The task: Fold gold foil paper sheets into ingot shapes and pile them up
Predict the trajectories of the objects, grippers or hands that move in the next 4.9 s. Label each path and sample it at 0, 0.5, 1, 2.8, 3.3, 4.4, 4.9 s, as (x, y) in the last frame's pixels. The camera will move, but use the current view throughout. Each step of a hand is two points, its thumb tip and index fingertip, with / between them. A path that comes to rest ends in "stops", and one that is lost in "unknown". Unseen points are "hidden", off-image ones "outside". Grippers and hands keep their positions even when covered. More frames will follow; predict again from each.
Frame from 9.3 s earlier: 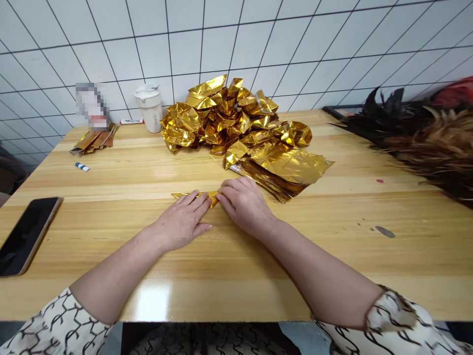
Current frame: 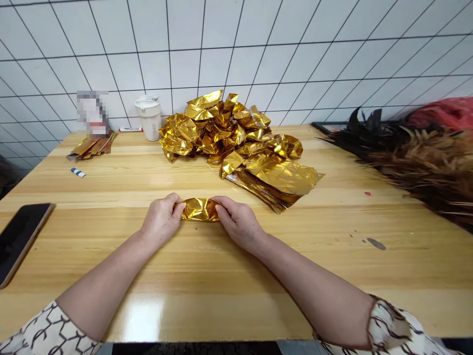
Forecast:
gold foil sheet with beige back: (290, 177) (290, 177) (290, 177) (289, 173) (281, 171) (207, 199) (204, 203)
left hand: (182, 203)/(182, 210) (182, 203)/(182, 210) (183, 203)/(183, 210) (194, 201)/(189, 196) (192, 205)/(189, 197) (193, 206)/(196, 199) (191, 200)/(189, 194)
right hand: (216, 204)/(205, 202) (214, 205)/(204, 205) (213, 206)/(204, 205) (263, 171)/(265, 160) (264, 182)/(260, 187) (233, 185)/(228, 189) (225, 200)/(217, 194)

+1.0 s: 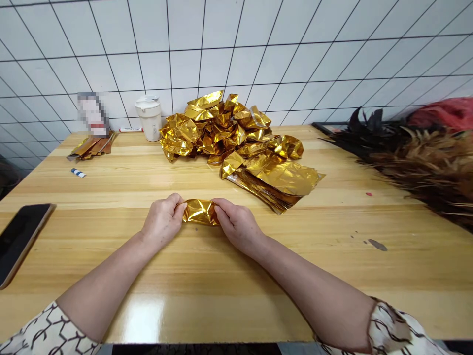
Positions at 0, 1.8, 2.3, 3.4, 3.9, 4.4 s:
gold foil sheet with beige back: (292, 177) (289, 173) (282, 172) (207, 200) stops
left hand: (183, 204)/(183, 211) (194, 202)/(189, 196) (192, 205)/(189, 198) (194, 207)/(196, 200) (191, 201)/(189, 195) (187, 203)/(188, 194)
right hand: (214, 206)/(204, 206) (263, 171)/(265, 161) (264, 182)/(260, 188) (233, 186)/(228, 190) (225, 201)/(217, 195) (227, 198)/(222, 193)

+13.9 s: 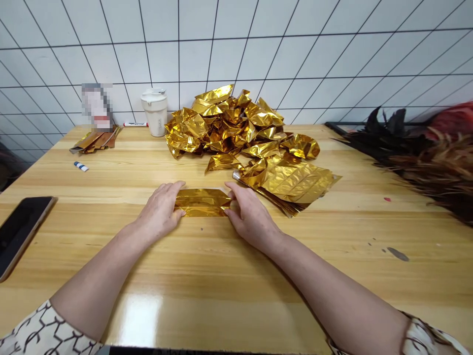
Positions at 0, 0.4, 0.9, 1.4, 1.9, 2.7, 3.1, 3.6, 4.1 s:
left hand: (179, 209)/(186, 186) (175, 210)/(184, 211) (188, 215)/(201, 217) (196, 221)/(201, 227) (198, 224)/(204, 226) (182, 212)/(177, 220) (199, 222)/(203, 229) (198, 224)/(206, 221) (189, 215)/(187, 224)
right hand: (227, 206)/(219, 185) (229, 206)/(218, 208) (228, 213)/(217, 216) (224, 218)/(215, 215) (202, 230)/(201, 213) (217, 216)/(223, 217) (216, 218)/(221, 217) (204, 231)/(197, 206) (214, 220)/(208, 206)

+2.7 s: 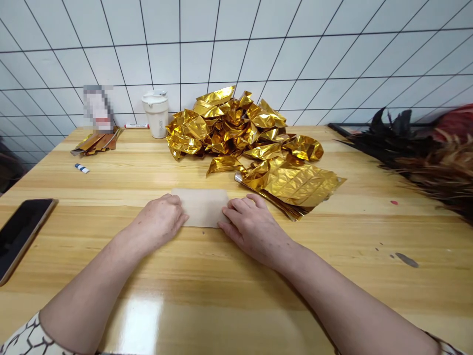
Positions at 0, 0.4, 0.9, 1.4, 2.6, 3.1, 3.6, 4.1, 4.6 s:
left hand: (183, 215)/(177, 223) (200, 226)/(204, 232) (199, 227)/(208, 224) (190, 218)/(187, 227) (186, 213)/(195, 217) (187, 209)/(186, 218) (189, 206)/(190, 211) (196, 204)/(189, 205) (187, 205)/(182, 204)
right hand: (218, 219)/(224, 220) (217, 221)/(223, 220) (206, 234)/(198, 209) (215, 223)/(209, 209) (200, 227)/(194, 210) (218, 208)/(214, 211) (198, 202)/(205, 203) (197, 203)/(206, 204) (208, 204)/(215, 204)

